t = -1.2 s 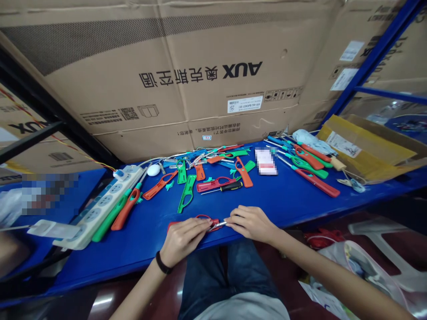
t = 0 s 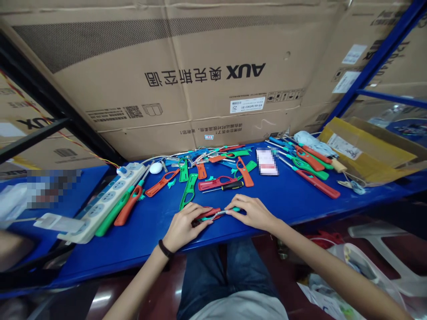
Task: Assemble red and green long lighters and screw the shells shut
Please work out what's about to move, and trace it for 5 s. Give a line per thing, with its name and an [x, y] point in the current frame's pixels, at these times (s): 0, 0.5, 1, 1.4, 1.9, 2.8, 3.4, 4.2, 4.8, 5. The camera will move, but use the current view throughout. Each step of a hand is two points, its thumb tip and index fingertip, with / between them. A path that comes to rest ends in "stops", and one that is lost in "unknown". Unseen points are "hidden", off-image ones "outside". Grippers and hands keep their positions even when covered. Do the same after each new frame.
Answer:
red long lighter: [211, 217] [211, 215] [211, 217] [211, 217] [209, 217] [207, 216] [210, 215] [212, 230] [217, 223] [215, 217]
red lighter cover half: [207, 212] [203, 212] [206, 209] [204, 213] [202, 213] [198, 217] hidden hidden hidden hidden
left hand: [211, 222]/[213, 210] [210, 217]/[212, 208] [207, 213]/[210, 207] [209, 220]/[213, 215] [194, 222]/[201, 208] [186, 228]/[190, 215] [210, 232]/[213, 209] [212, 245]/[216, 223] [202, 233]/[205, 222] [196, 224]/[199, 217]
right hand: [228, 212]/[226, 211] [228, 210]/[225, 209] [227, 213]/[225, 213] [228, 213]/[226, 213] [229, 213]/[226, 213] [229, 213]/[226, 213] [228, 212]/[226, 213] [225, 239]/[218, 228] [232, 226]/[228, 219] [231, 219]/[229, 212]

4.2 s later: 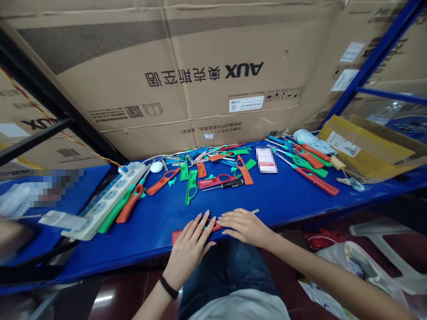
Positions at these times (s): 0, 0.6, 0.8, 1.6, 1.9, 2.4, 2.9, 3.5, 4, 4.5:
red long lighter: [212, 227] [217, 220] [215, 215] [216, 208] [219, 214] [225, 213] [222, 202] stops
black and yellow screwdriver: [230, 184] [230, 184] [230, 184] [230, 184] [230, 184] [230, 184] [231, 183] [250, 168] [265, 188] [268, 194]
left hand: [212, 241]/[216, 220] [202, 229]/[205, 218] [196, 221]/[199, 214] [208, 209]/[209, 208] [221, 214]/[220, 219] [216, 212]/[216, 221] [203, 199]/[200, 203] [200, 174]/[199, 178] [198, 178]/[200, 180] [202, 178]/[201, 180]
right hand: [224, 235]/[218, 224] [231, 222]/[228, 216] [231, 216]/[228, 210] [215, 198]/[221, 203] [221, 197]/[228, 210] [226, 197]/[231, 203] [237, 188]/[234, 179] [253, 171]/[254, 163] [269, 189]/[267, 181] [272, 196]/[270, 187]

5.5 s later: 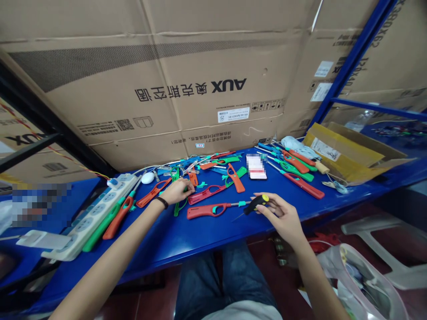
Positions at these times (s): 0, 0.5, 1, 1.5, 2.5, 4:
red long lighter: [214, 210] [214, 210] [214, 210] [213, 210] [208, 218] [220, 213]
black and yellow screwdriver: [254, 204] [250, 205] [250, 207] [217, 190] [191, 201] [176, 204]
left hand: [195, 189]/[193, 193] [188, 207]/[186, 211] [188, 207]/[187, 210] [196, 218]/[192, 211] [201, 228]/[197, 219] [200, 228]/[197, 219]
right hand: [257, 205]/[256, 196] [253, 206]/[252, 196] [253, 207]/[252, 198] [220, 191]/[219, 182] [189, 204]/[189, 193] [176, 202]/[182, 198]

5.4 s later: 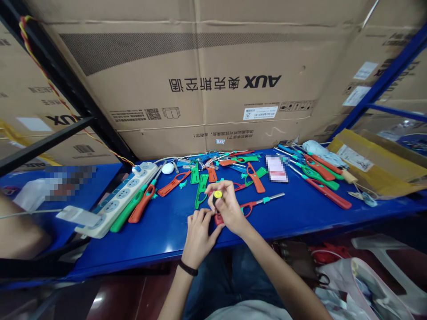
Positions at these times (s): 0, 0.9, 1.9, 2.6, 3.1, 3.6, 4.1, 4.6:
red long lighter: [242, 210] [242, 210] [243, 209] [243, 209] [243, 208] [230, 214] [232, 216] [239, 213]
black and yellow screwdriver: [217, 199] [220, 202] [220, 204] [222, 195] [224, 197] [223, 199] [236, 197] [296, 183]
left hand: [221, 223]/[217, 214] [220, 223]/[217, 214] [218, 222]/[216, 213] [220, 222]/[217, 214] [221, 222]/[217, 215] [222, 222]/[217, 216] [221, 225]/[216, 219] [235, 220]/[229, 215]
right hand: [217, 195]/[218, 192] [212, 201]/[217, 194] [213, 205]/[215, 196] [217, 196]/[216, 192] [220, 195]/[221, 191] [217, 197]/[224, 197] [223, 188]/[245, 194] [288, 174]/[292, 180]

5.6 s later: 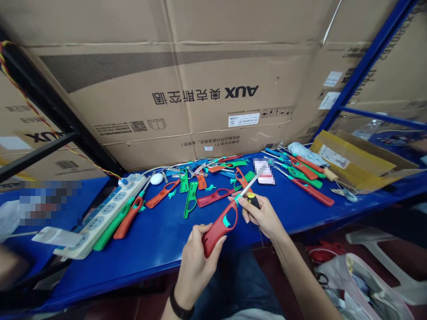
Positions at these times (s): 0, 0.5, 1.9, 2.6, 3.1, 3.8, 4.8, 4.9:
red long lighter: [224, 222] [227, 217] [131, 204] [125, 213] stops
green lighter shell half: [191, 198] [191, 198] [191, 198] [191, 197] [180, 228] [215, 217] [229, 201] [227, 205]
green lighter shell half: [184, 182] [184, 182] [184, 182] [184, 178] [173, 209] [180, 185] [178, 190] [178, 190]
green lighter shell half: [238, 164] [238, 164] [238, 164] [238, 164] [238, 164] [238, 164] [228, 156] [225, 165]
left hand: [221, 238]/[212, 231] [223, 228]/[218, 222] [139, 203]/[125, 201] [193, 192]/[193, 186] [176, 242]/[179, 226] [178, 201]/[178, 200] [219, 156]/[218, 157] [213, 161]/[212, 165]
right hand: [238, 198]/[232, 200] [237, 194]/[232, 196] [253, 200]/[243, 196] [251, 200]/[245, 199] [217, 216]/[210, 215] [227, 225]/[220, 216] [239, 212]/[233, 202] [237, 214]/[231, 206]

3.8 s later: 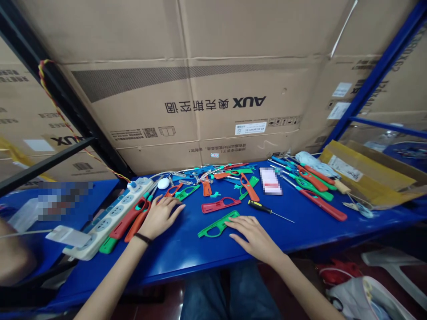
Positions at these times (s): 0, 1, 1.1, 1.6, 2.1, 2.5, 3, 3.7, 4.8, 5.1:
green lighter shell half: [220, 225] [237, 208] [235, 213] [226, 245] [227, 229] [224, 229] stops
green lighter shell half: [244, 171] [237, 162] [235, 172] [225, 224] [229, 217] [222, 215] stops
igniter with white wire: hidden hidden hidden hidden hidden hidden [206, 173] [195, 154] [211, 215] [213, 218]
left hand: [184, 206]/[183, 206] [226, 163]/[224, 164] [219, 167]/[218, 172] [205, 223]/[204, 226] [212, 227]/[218, 222] [208, 225]/[214, 219] [204, 177]/[203, 176] [191, 155]/[189, 157] [209, 223]/[210, 209] [209, 232]/[209, 217]
right hand: [231, 235]/[224, 225] [244, 221]/[238, 211] [243, 224]/[236, 215] [239, 258]/[229, 248] [234, 246]/[226, 233] [236, 243]/[228, 229] [238, 227]/[235, 212] [240, 221]/[234, 212] [223, 218]/[216, 212] [229, 216]/[225, 216]

